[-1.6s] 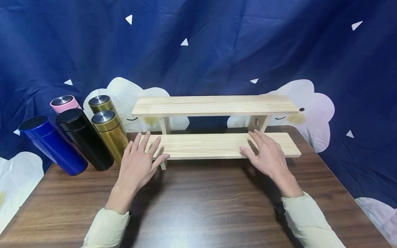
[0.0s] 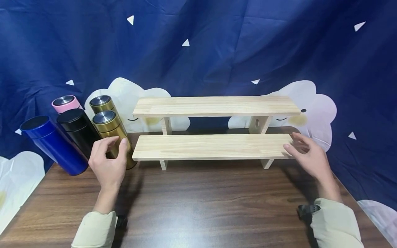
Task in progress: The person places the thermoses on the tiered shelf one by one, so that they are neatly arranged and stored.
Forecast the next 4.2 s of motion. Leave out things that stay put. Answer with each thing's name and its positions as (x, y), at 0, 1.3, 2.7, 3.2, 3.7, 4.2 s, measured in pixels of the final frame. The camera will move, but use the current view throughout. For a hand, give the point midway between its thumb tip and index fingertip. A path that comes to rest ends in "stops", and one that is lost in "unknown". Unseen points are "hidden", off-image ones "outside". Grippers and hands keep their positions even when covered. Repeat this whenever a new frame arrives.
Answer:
gold thermos: (115, 138) (115, 138) (115, 138) (115, 138) (119, 138) (124, 138)
left hand: (126, 138) (116, 133) (117, 132) (118, 132) (123, 131) (128, 128)
right hand: (294, 139) (302, 147) (303, 151) stops

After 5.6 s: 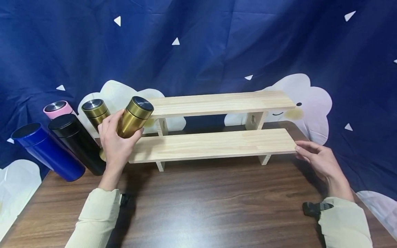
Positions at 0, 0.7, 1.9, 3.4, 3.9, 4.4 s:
gold thermos: (127, 127) (139, 120) (160, 115) (188, 98) (200, 84) (217, 71)
left hand: (138, 120) (151, 114) (177, 108) (208, 92) (218, 77) (231, 61)

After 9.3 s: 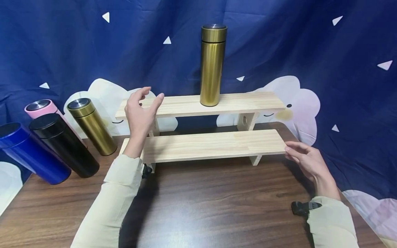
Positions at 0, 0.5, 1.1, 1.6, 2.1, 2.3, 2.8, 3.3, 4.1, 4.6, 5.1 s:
black thermos: (65, 146) (65, 146) (65, 146) (65, 146) (65, 146) (65, 146) (65, 146) (65, 145) (66, 145) (71, 144) (78, 142)
left hand: (161, 91) (146, 99) (125, 113) (100, 126) (67, 131) (51, 132) (52, 128) (57, 126) (59, 125) (68, 121) (81, 120)

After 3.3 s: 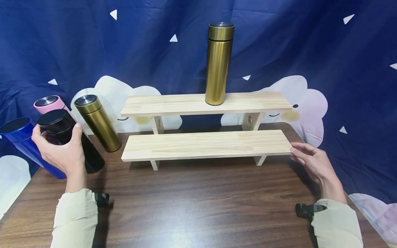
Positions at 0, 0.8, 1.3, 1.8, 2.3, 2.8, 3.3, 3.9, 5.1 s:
black thermos: (72, 141) (73, 141) (78, 140) (85, 138) (97, 136) (108, 134) (120, 128) (132, 121) (160, 105)
left hand: (64, 123) (66, 122) (75, 118) (87, 116) (106, 116) (120, 115) (136, 111) (154, 105) (179, 90)

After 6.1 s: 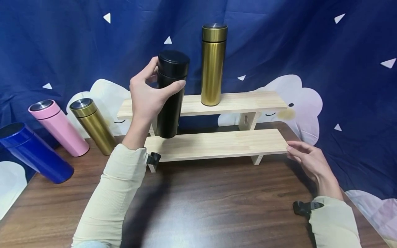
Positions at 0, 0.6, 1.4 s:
black thermos: (171, 94) (173, 80) (180, 68)
left hand: (181, 71) (176, 51) (178, 38)

